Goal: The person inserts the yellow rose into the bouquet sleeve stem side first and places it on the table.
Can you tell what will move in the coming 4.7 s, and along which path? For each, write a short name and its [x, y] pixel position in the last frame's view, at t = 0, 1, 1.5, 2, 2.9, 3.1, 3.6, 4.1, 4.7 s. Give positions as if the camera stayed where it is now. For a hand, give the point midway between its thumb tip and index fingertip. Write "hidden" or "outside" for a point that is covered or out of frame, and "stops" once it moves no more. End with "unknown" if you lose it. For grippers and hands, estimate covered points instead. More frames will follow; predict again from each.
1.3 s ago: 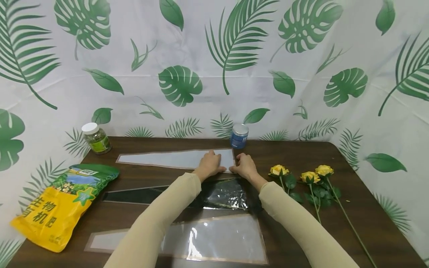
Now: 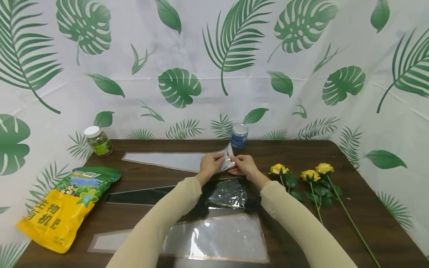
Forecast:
white bouquet sleeve: [180, 162] [179, 168] [180, 168] [179, 168] [180, 169] [180, 170] [180, 174] [184, 169] [188, 170]
yellow rose: [291, 197] [291, 197] [294, 211] [286, 205] [277, 142] [277, 141] [255, 150] [254, 146] [240, 156]
left hand: [226, 156] [226, 153] [227, 154] [225, 154] [226, 155] [227, 155] [228, 153] [234, 150] [237, 148]
right hand: [233, 160] [268, 162] [290, 202] [280, 194] [284, 134] [283, 134] [264, 145] [263, 142] [251, 149]

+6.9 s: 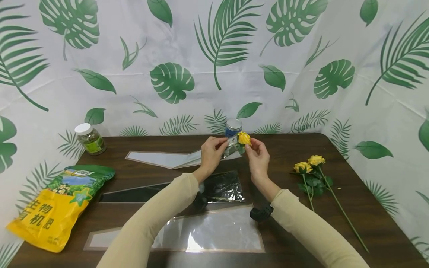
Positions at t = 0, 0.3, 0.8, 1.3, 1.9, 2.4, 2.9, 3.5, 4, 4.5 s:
yellow rose: [205, 158] [202, 158] [202, 156] [203, 158] [197, 156] [198, 156] [190, 160] stops
left hand: [230, 141] [230, 140] [231, 141] [233, 142] [235, 140] [216, 152] [208, 155] [204, 158] [214, 160] [228, 188]
right hand: [250, 142] [246, 145] [247, 144] [248, 144] [238, 150] [240, 150] [237, 154] [239, 158] [248, 169] [245, 188]

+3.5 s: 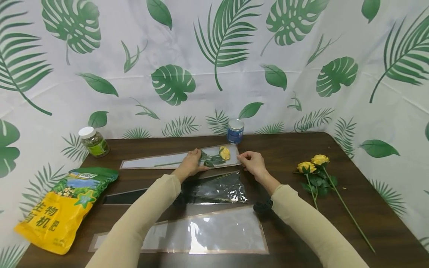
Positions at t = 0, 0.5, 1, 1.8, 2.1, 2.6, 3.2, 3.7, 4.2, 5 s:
black bouquet sleeve: [186, 191] [186, 191] [186, 191] [178, 193] [175, 194] [175, 194] stops
left hand: [206, 159] [216, 161] [231, 189] [232, 187] [233, 181] [238, 180] [237, 178] [235, 175] [236, 176] [237, 178]
right hand: [241, 158] [251, 169] [248, 189] [243, 183] [242, 184] [241, 183] [245, 180] [245, 177] [320, 182] [305, 184]

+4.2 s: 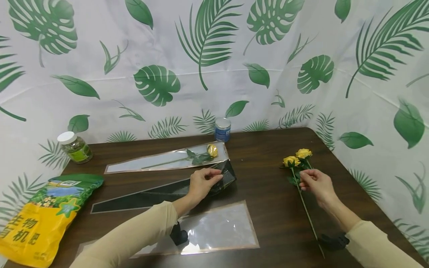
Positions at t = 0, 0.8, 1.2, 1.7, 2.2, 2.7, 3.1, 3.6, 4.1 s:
yellow rose: [303, 201] [294, 196] [273, 151] [259, 156] [233, 168] [225, 170] [225, 169] [227, 174] [228, 174]
left hand: [224, 174] [225, 176] [225, 175] [225, 173] [230, 170] stops
right hand: [304, 175] [290, 178] [283, 143] [270, 149] [247, 164] [245, 164] [254, 157] [259, 158] [256, 155]

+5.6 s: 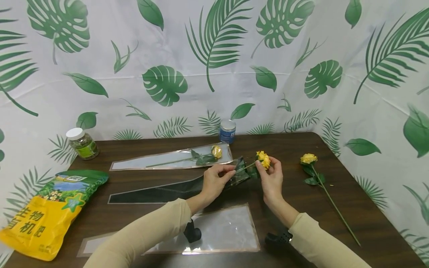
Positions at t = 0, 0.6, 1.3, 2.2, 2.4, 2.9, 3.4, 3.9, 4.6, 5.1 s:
white bouquet sleeve: [176, 242] [176, 242] [176, 242] [176, 242] [176, 242] [176, 242] [176, 242] [176, 242] [176, 242] [181, 217]
yellow rose: [227, 176] [209, 179] [204, 181] [200, 184] [199, 186] [198, 186] [197, 186] [197, 186] [200, 184] [200, 184]
left hand: [237, 169] [236, 167] [237, 167] [224, 178] [221, 181] [219, 184] [214, 184] [209, 185] [237, 224] [238, 218]
right hand: [263, 159] [251, 166] [244, 171] [244, 174] [245, 175] [242, 172] [249, 187] [251, 188] [260, 209] [253, 216]

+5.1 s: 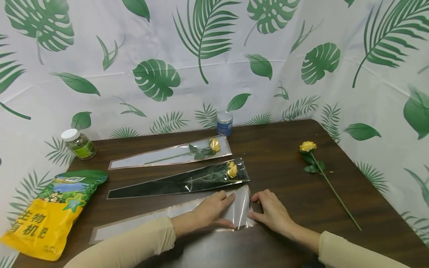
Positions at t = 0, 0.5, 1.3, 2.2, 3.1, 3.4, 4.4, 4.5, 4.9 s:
yellow rose: [329, 182] [329, 182] [329, 182] [329, 182] [323, 184] [322, 185] [288, 154] [283, 158] [264, 172]
left hand: [237, 210] [236, 211] [240, 201] [237, 196] [235, 197] [236, 198] [235, 194] [236, 193] [239, 188]

